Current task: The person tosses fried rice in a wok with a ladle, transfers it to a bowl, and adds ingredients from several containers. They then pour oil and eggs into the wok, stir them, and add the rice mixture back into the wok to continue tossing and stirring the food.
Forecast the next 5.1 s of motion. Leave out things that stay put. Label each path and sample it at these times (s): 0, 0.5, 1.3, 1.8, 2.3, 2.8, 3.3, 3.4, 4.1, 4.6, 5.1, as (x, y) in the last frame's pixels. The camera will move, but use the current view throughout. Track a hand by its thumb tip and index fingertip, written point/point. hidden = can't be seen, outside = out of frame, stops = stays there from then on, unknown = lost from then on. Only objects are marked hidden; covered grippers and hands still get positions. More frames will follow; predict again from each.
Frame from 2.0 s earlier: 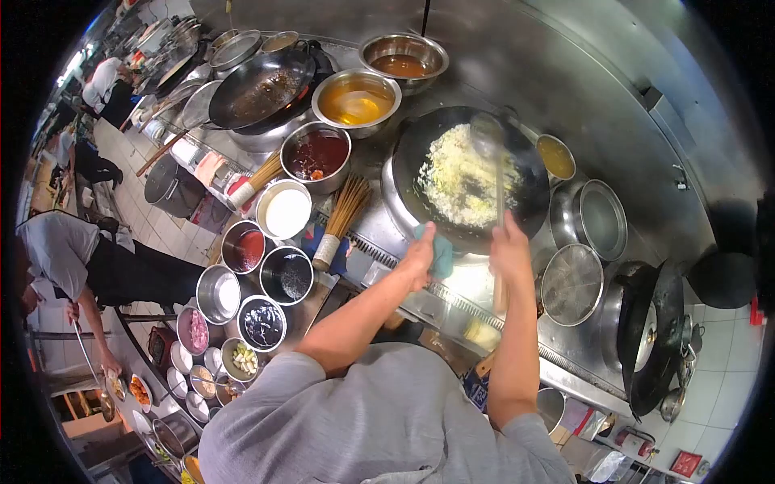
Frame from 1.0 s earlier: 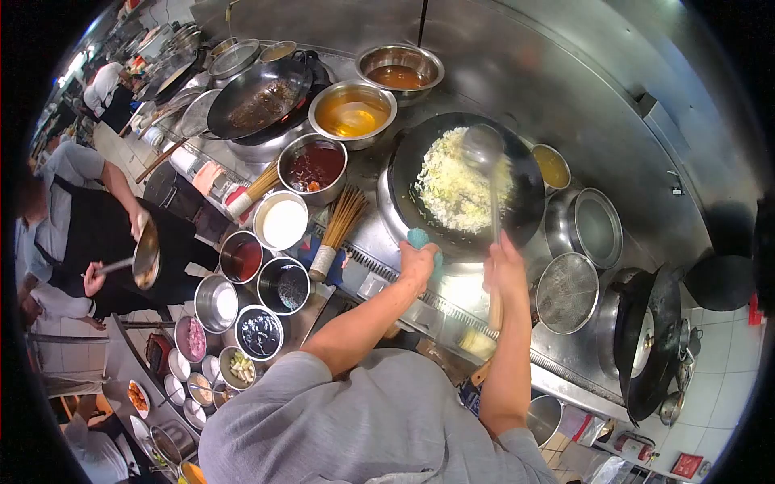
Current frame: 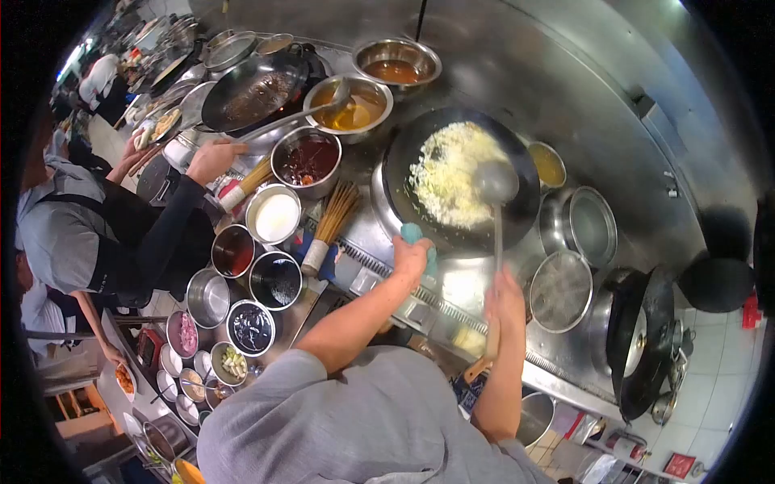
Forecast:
black wok with fried rice: (461, 179) (461, 180) (462, 182) (460, 195) (459, 200) (463, 186) (457, 185) stops
long steel ladle with wooden grip: (498, 248) (492, 248) (468, 248) (494, 240) (485, 238) (506, 242) (501, 238) (499, 231) (506, 263) (481, 274) (485, 279)
teal cloth: (419, 244) (419, 244) (420, 246) (414, 277) (414, 279) (419, 256) (365, 351) (372, 352) (326, 391) (302, 443) outside
left hand: (429, 240)/(411, 235) (429, 242)/(411, 238) (430, 238)/(426, 237) (423, 279)/(423, 274) (423, 279)/(422, 272) (423, 242)/(422, 245) (378, 344)/(367, 341) (384, 344)/(372, 339) (333, 378)/(325, 376) (303, 440)/(297, 435) outside
right hand: (499, 275)/(503, 261) (491, 285)/(496, 267) (485, 307)/(487, 280) (489, 305)/(501, 283) (479, 309)/(493, 284) (504, 278)/(508, 259) (498, 278)/(504, 257) (498, 269)/(504, 247) (512, 297)/(509, 281) (480, 293)/(491, 270) outside

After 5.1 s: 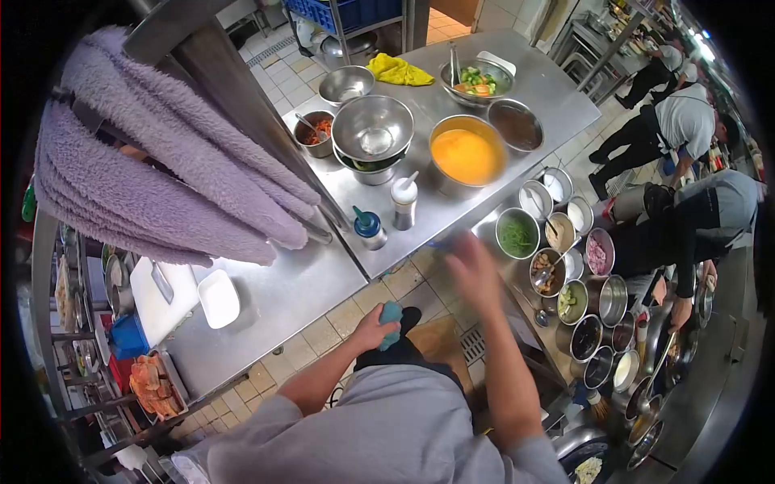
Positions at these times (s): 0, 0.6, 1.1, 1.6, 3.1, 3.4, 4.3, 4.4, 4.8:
black wok with fried rice: (586, 465) (586, 465) (586, 465) (586, 465) (586, 465) (586, 465) outside stops
teal cloth: (390, 324) (413, 325) (514, 372) (485, 364) (345, 344) (386, 317) (574, 473) stops
squeeze bottle with white cap: (404, 202) (526, 330) outside outside (393, 186) (386, 190) hidden hidden hidden
left hand: (398, 324)/(390, 310) (424, 324)/(420, 314) (522, 377)/(522, 367) (493, 371)/(491, 359) (357, 344)/(345, 336) (396, 320)/(392, 312) (586, 472)/(571, 475) (583, 476)/(569, 477) (573, 474)/(571, 475)
right hand: (455, 262)/(471, 235) (514, 341)/(536, 324) outside outside (408, 216)/(424, 191) (524, 380)/(537, 367) outside outside outside

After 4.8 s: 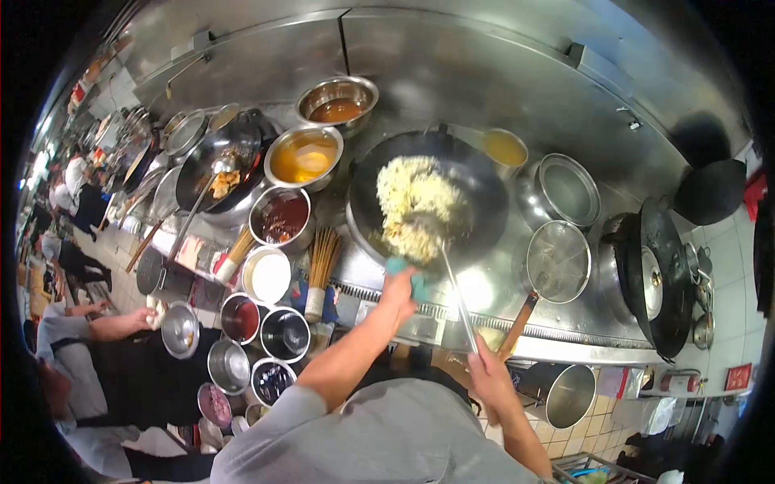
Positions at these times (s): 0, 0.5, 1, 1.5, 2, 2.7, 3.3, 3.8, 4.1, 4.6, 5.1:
black wok with fried rice: (427, 201) (423, 225) (422, 222) (425, 196) stops
long steel ladle with wooden grip: (460, 302) (463, 256) (476, 260) (460, 239) (449, 244) (469, 247) (465, 219) (481, 219) (447, 264) (469, 229) (472, 219)
teal cloth: (407, 277) (396, 334) (394, 323) (380, 286) (348, 302) (349, 303) (373, 294) (415, 273) (410, 271) (408, 269) (356, 302)
left hand: (412, 269)/(415, 270) (405, 318)/(404, 313) (408, 311)/(405, 302) (386, 271)/(380, 269) (359, 306)/(343, 294) (358, 304)/(342, 294) (376, 285)/(366, 282) (418, 257)/(409, 267) (416, 259)/(404, 263) (412, 258)/(397, 264) (367, 295)/(344, 291)
right hand: (476, 360)/(479, 340) (469, 313)/(480, 288) (481, 328)/(492, 296) (463, 273)/(471, 250) (454, 281)/(455, 262) (473, 284)/(479, 261) (467, 254)/(476, 234) (481, 260)/(490, 237) (453, 307)/(461, 282) (476, 265)/(479, 250) (472, 252)/(481, 229)

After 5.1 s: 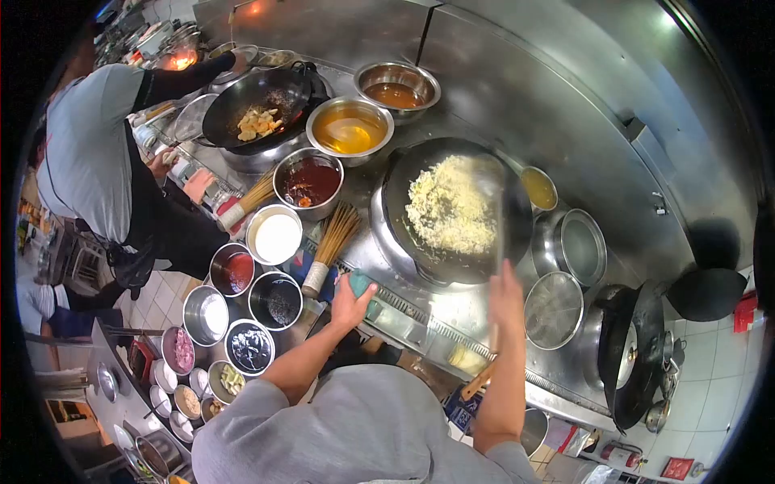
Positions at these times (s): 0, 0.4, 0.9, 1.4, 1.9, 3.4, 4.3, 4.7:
long steel ladle with wooden grip: (500, 248) (470, 285) (493, 239) (515, 294) (482, 298) (480, 267) (511, 288) (474, 291)
left hand: (375, 287)/(352, 275) (360, 291)/(339, 279) stops
right hand: (491, 279)/(505, 259) (471, 331)/(482, 308) (490, 271)/(500, 250) (535, 351)/(533, 322) (482, 340)/(489, 319) (482, 311)/(490, 290) (497, 330)/(514, 307) (480, 336)/(489, 310)

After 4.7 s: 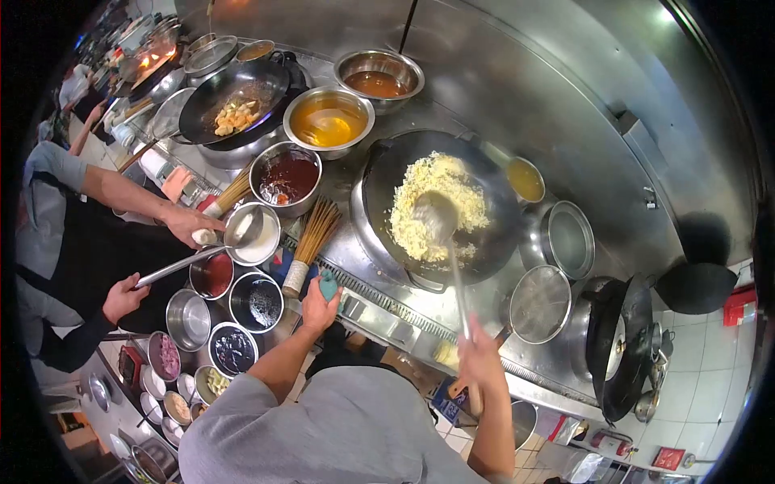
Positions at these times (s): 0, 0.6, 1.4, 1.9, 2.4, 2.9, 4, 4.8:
long steel ladle with wooden grip: (459, 290) (454, 305) (470, 308) (471, 269) (461, 272) (472, 259) (487, 252) (497, 297)
teal cloth: (328, 286) (328, 286) (329, 286) (328, 286) (328, 287) (328, 287) (329, 286) (398, 292)
left hand: (340, 290)/(321, 278) (340, 291)/(320, 278) (342, 289)/(324, 279) (341, 289)/(322, 278) (340, 290)/(322, 279) (341, 290)/(321, 279) (342, 290)/(324, 278) (391, 268)/(397, 279)
right hand: (465, 337)/(475, 310) (461, 354)/(469, 327) (498, 359)/(493, 338) (471, 311)/(477, 289) (469, 314)/(471, 294) (471, 299)/(480, 280) (515, 310)/(508, 280) (495, 350)/(507, 327)

